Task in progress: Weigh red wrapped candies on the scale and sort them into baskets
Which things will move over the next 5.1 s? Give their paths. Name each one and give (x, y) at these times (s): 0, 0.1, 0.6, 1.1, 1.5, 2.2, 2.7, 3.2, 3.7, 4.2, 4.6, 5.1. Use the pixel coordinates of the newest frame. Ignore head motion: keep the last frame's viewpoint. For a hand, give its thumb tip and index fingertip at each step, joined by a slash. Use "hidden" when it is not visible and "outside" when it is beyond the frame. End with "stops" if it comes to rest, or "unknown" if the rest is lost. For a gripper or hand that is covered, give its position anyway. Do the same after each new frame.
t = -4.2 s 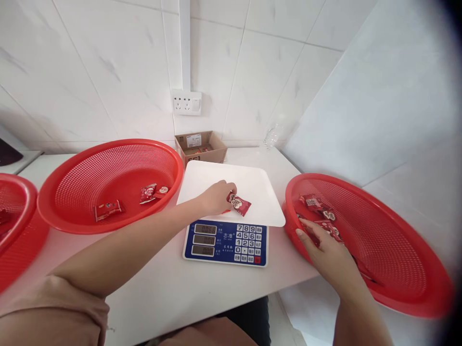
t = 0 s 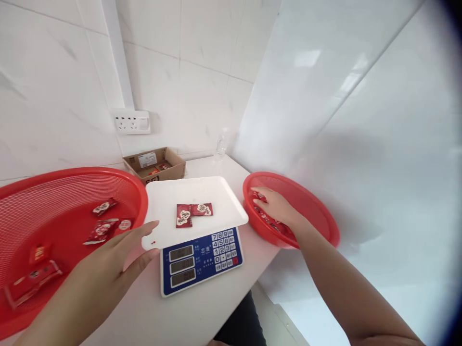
dark red candy with white label: (202, 210) (202, 210) (202, 210) (202, 210) (202, 210) (202, 210) (202, 210) (202, 210) (196, 219) (204, 219) (207, 220) (204, 219)
large red and gold candy packet: hidden hidden hidden (269, 208) (198, 241) (211, 227) (206, 228) (187, 192) (191, 200) stops
right hand: (257, 201)/(250, 189) (280, 222)/(272, 204) (292, 221)/(284, 213) (272, 213)/(268, 197) (206, 249)/(202, 235) (218, 233)/(216, 230) (219, 231)/(209, 225) (196, 197)/(187, 195) (201, 216)/(185, 215) (207, 222)/(201, 213) (210, 223)/(204, 210) (208, 221)/(198, 213)

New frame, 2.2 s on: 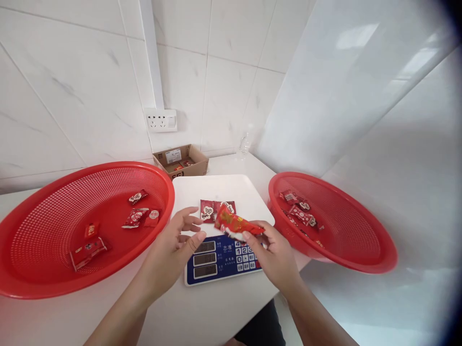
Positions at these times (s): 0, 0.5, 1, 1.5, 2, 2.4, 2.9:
dark red candy with white label: (227, 207) (227, 207) (227, 207) (219, 215) (227, 216) (231, 217) (227, 216)
large red and gold candy packet: (237, 225) (232, 225) (211, 188) (215, 197) stops
left hand: (203, 229)/(199, 213) (194, 226)/(192, 212) (192, 226)/(190, 212) (191, 227)/(191, 215) (210, 249)/(213, 227) (216, 251)/(214, 226) (214, 249)/(211, 226)
right hand: (243, 232)/(240, 229) (244, 230)/(233, 223) (219, 194)/(210, 191) (223, 213)/(208, 210) (230, 219)/(223, 210) (233, 221)/(227, 207) (231, 219)/(221, 210)

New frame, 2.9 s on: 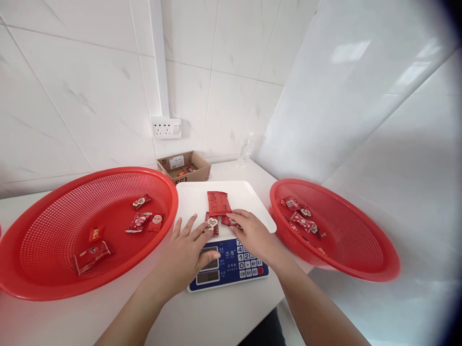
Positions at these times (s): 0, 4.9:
right hand: (233, 224)/(223, 215) (305, 213)/(298, 210)

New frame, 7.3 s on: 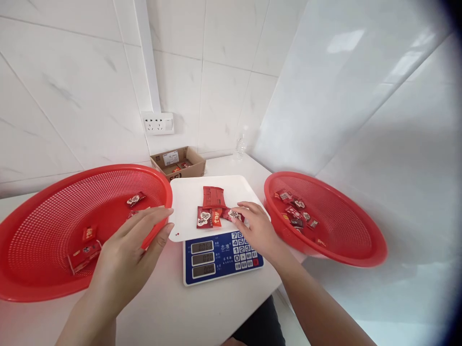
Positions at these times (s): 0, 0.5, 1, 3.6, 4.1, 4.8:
left hand: (169, 227)/(170, 213) (168, 226)/(170, 212) (157, 219)/(158, 209) unknown
right hand: (234, 217)/(229, 212) (216, 231)/(211, 224) (278, 222)/(274, 213) unknown

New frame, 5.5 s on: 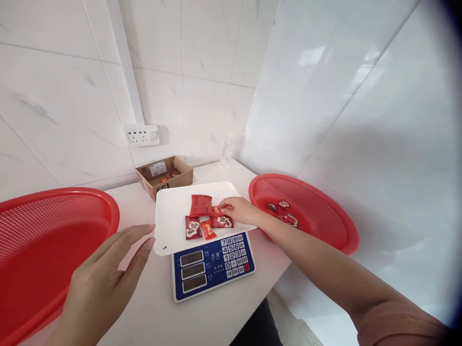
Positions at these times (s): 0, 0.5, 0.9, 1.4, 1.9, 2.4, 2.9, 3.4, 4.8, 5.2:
small orange-red candy: hidden (243, 219) (278, 226) (306, 233) hidden hidden hidden hidden hidden hidden
red plastic basket: (49, 255) (49, 255) (49, 255) (49, 255) (49, 255) (49, 255) hidden hidden (55, 269) (55, 269)
red plastic basket: (303, 213) (303, 213) (303, 213) (303, 213) (303, 213) (303, 213) (306, 217) (311, 218) stops
right hand: (223, 209)/(218, 210) (234, 220)/(228, 212) (278, 221)/(272, 211) (305, 217)/(300, 217) (285, 221)/(288, 207) (274, 227)/(272, 221) stops

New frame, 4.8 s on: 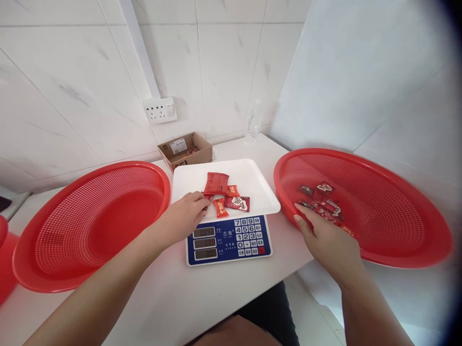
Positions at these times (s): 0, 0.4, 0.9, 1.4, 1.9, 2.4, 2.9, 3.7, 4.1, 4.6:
red plastic basket: (360, 207) (359, 206) (358, 206) (356, 207) (354, 206) (341, 203) stops
left hand: (205, 207)/(212, 207) (205, 205)/(210, 204) (206, 207)/(213, 207) (182, 205)/(191, 204) (169, 229)/(178, 226) (207, 286)/(215, 286) (208, 298)/(217, 296) stops
right hand: (299, 215)/(295, 208) (299, 215)/(296, 208) (299, 215)/(296, 208) (299, 214)/(297, 207) (298, 213)/(297, 207) (268, 209)/(265, 198) (219, 211)/(221, 209) (234, 202)/(235, 201) (235, 204)/(235, 203) (221, 209)/(220, 207)

